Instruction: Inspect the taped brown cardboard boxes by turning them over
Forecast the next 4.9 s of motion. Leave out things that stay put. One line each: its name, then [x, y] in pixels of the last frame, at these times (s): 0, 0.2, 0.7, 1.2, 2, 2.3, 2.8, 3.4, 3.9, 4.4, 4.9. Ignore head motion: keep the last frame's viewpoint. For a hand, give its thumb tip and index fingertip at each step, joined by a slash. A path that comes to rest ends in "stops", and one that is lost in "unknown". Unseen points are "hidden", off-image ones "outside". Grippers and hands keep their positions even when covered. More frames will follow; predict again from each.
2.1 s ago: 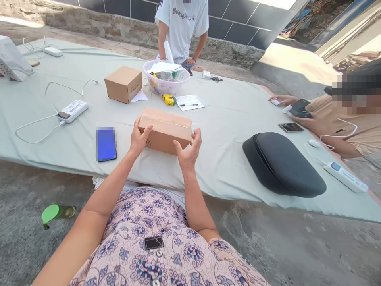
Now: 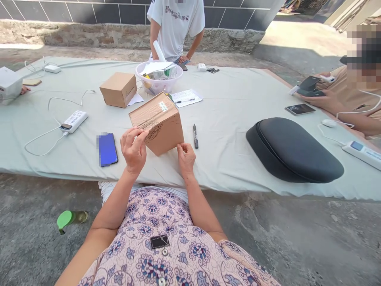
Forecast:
taped brown cardboard box: [158, 124] [166, 126] [175, 128] [173, 129] [166, 131] [165, 127] [167, 125] [162, 126] [159, 128] [162, 126] [167, 132]
left hand: [142, 137]/[149, 133] [151, 137]/[159, 133] [166, 148]/[177, 142] [171, 141]/[162, 129] [150, 137]/[143, 124] [150, 139]/[145, 130] [147, 150]/[148, 148] [145, 150]/[143, 148] [141, 138]/[128, 124] [169, 150]/[159, 130] [158, 145]/[158, 132]
right hand: [178, 144]/[178, 148] [195, 143]/[197, 138] [194, 130]/[196, 118] [188, 134]/[196, 125] [183, 141]/[183, 138] [178, 150]/[177, 151] [177, 151]/[177, 152] [170, 153]/[170, 157] [184, 139]/[188, 130] [166, 139]/[187, 119] [188, 134]/[187, 129]

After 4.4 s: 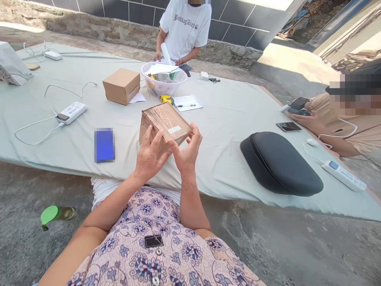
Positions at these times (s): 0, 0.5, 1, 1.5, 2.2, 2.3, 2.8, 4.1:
taped brown cardboard box: [164, 127] [169, 133] [150, 124] [150, 125] [160, 121] [158, 121] [152, 119] [151, 125]
left hand: [168, 152]/[162, 131] [158, 145]/[160, 132] [139, 135]/[135, 125] [134, 132]/[120, 118] [163, 150]/[155, 132] [164, 150]/[153, 132] [154, 144]/[145, 129] [133, 132]/[138, 132]
right hand: [168, 140]/[190, 123] [189, 137]/[188, 132] [170, 145]/[169, 142] [177, 143]/[175, 141] [171, 144]/[176, 142] [164, 146]/[173, 143] [169, 145]/[168, 141] [163, 151]/[171, 136]

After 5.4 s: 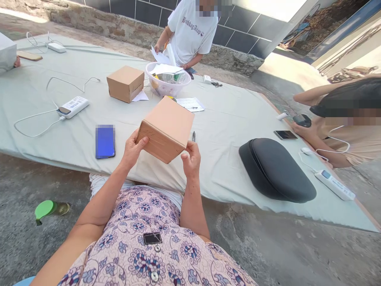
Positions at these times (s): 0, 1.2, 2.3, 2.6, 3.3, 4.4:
taped brown cardboard box: [166, 130] [168, 146] [165, 143] [165, 143] [163, 141] [155, 139]
left hand: [148, 137]/[148, 128] [135, 130]/[141, 126] [155, 144]/[141, 124] [153, 144]/[140, 123] [150, 140]/[137, 125] [146, 137]/[127, 127]
right hand: [180, 153]/[180, 146] [196, 144]/[197, 138] [181, 145]/[198, 134] [189, 145]/[190, 138] [176, 147]/[193, 135] [161, 154]/[187, 134]

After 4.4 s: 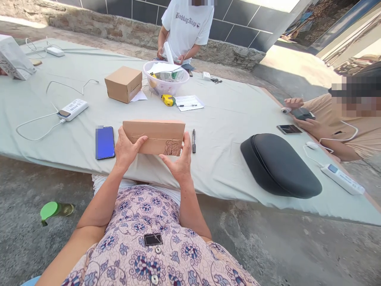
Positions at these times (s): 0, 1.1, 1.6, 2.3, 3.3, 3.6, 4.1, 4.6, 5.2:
taped brown cardboard box: [154, 138] [160, 134] [164, 133] [165, 133] [163, 133] [162, 139] [162, 137] [157, 126] [167, 136]
left hand: [145, 136]/[126, 127] [139, 135]/[130, 121] [154, 149]/[151, 129] [153, 148]/[152, 132] [147, 143]/[136, 125] [138, 144]/[137, 135] [139, 138]/[137, 128] [134, 136]/[131, 129] [153, 156]/[147, 136]
right hand: [161, 153]/[186, 132] [166, 150]/[179, 133] [170, 150]/[177, 136] [165, 149]/[176, 138] [181, 147]/[193, 133] [183, 145]/[189, 138] [181, 146]/[187, 138] [177, 146]/[180, 140] [179, 148]/[184, 143]

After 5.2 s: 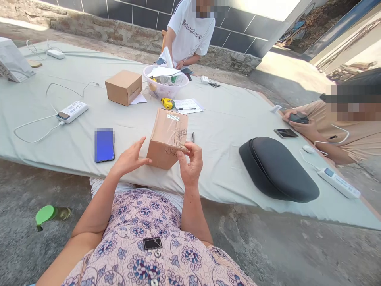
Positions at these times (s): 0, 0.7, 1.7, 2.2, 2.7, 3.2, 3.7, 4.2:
taped brown cardboard box: [167, 139] [166, 136] [160, 128] stops
left hand: [153, 159]/[147, 138] [165, 147]/[155, 131] [154, 147]/[146, 132] [160, 142]/[134, 112] [161, 134]/[149, 114] stops
right hand: [179, 151]/[184, 146] [169, 150]/[179, 143] [160, 153]/[167, 143] [166, 143]/[184, 124] [165, 136]/[173, 122] [182, 137]/[183, 128] [190, 147]/[184, 144] [190, 146]/[190, 138]

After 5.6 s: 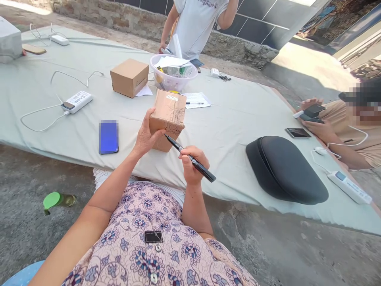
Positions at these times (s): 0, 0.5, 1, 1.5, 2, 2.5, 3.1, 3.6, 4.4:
black marker pen: [190, 157] [198, 144] [199, 147] [200, 147] [196, 149] stops
smartphone with blue reflective screen: [109, 137] [109, 137] [109, 136] [119, 140] [122, 142] [126, 145] [130, 131] [175, 147] [161, 142]
left hand: [165, 131]/[154, 108] [167, 126]/[155, 102] [104, 126]/[97, 125] [112, 132]/[110, 136] unknown
right hand: [185, 154]/[182, 153] [195, 150]/[193, 140] [194, 152]/[188, 142] [196, 153]/[191, 142] [197, 152]/[197, 142] [202, 150]/[203, 142] [205, 151]/[204, 146] [166, 183]/[164, 168] [162, 175]/[161, 159]

